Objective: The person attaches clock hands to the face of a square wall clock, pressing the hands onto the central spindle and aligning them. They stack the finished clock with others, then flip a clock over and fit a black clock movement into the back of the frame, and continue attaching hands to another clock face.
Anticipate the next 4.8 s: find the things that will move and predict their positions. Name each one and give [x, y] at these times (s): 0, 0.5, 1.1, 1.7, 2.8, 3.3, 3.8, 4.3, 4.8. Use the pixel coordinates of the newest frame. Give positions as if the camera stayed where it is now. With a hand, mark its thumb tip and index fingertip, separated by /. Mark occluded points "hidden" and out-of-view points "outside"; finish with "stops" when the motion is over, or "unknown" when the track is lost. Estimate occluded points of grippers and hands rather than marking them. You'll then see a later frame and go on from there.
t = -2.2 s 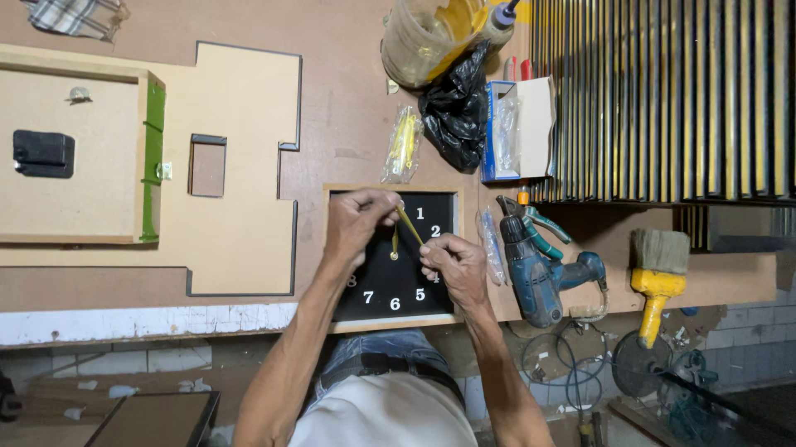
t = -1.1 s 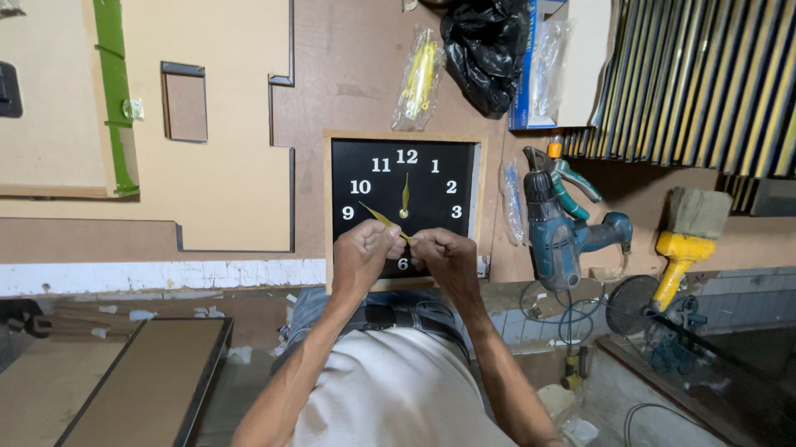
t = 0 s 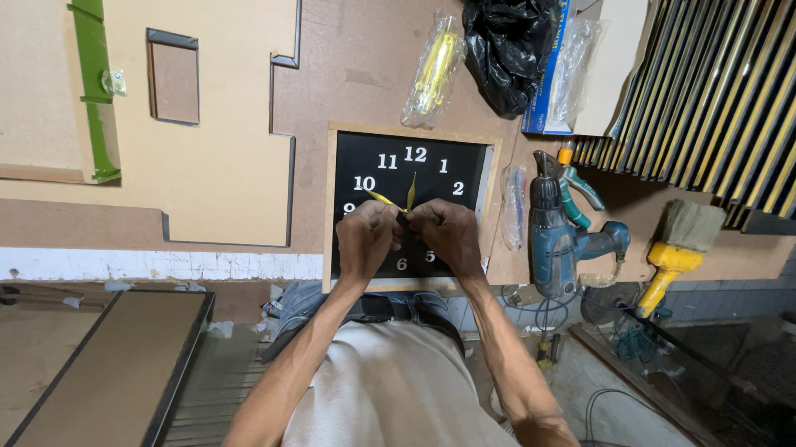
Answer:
long gold minute hand: [386, 201] [383, 202] [398, 207] [398, 207] [380, 197] [380, 192] [402, 182] [406, 180] [409, 180]
left hand: [394, 206]/[398, 213] [391, 217]/[399, 216] [395, 222]/[408, 221] [400, 223]/[408, 221] [396, 213]/[392, 221] [393, 209]/[390, 213] [393, 179]/[395, 165] [397, 178]/[404, 164] [397, 177]/[409, 157]
right hand: [415, 214]/[413, 213] [417, 211]/[416, 215] [421, 216]/[420, 223] [432, 221]/[429, 223] [410, 204]/[411, 210] [412, 203]/[409, 203] [416, 205]/[408, 189] [416, 205]/[411, 184] [418, 208]/[417, 168]

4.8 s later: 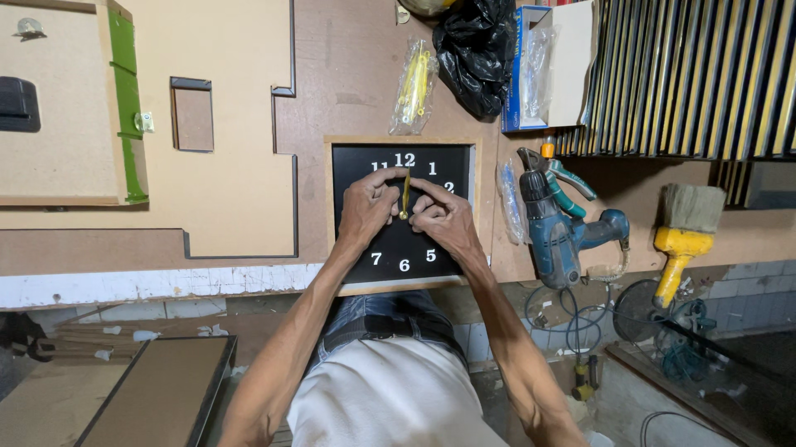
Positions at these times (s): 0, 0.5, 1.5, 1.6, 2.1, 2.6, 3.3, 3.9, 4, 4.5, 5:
long gold minute hand: [405, 194] [405, 192] [406, 193] [407, 193] [400, 239] [380, 224] [407, 190] stops
left hand: [394, 191]/[403, 172] [393, 192]/[399, 169] [388, 209]/[389, 187] [377, 219]/[378, 199] [368, 210]/[366, 189] [358, 208]/[364, 188] [379, 210]/[377, 195] [371, 218]/[369, 204] [359, 218]/[358, 204] [407, 219]/[409, 205] [421, 239]/[422, 225]
right hand: [417, 219]/[413, 183] [414, 217]/[414, 182] [419, 217]/[418, 183] [425, 213]/[418, 178] [425, 258]/[409, 240] [397, 247]/[381, 217] [433, 210]/[426, 169] [474, 225]/[477, 200] [510, 229]/[511, 213] [515, 236]/[517, 220] [501, 213]/[503, 214]

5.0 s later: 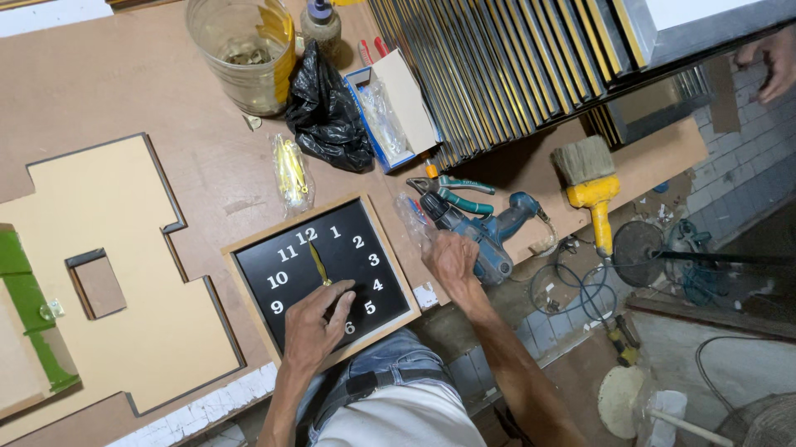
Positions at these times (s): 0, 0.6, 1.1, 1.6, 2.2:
clear plastic packet with blue and red contents: [415, 221] [415, 218] [415, 229] [429, 242] [418, 235]
left hand: [352, 295]/[349, 282] [348, 296]/[346, 283] [357, 297]/[354, 283] [414, 235]/[424, 214] [407, 213]/[415, 212]
right hand: [426, 236]/[429, 235] [433, 231]/[431, 229] [421, 236]/[437, 216] [433, 241]/[437, 218] [425, 246]/[430, 239]

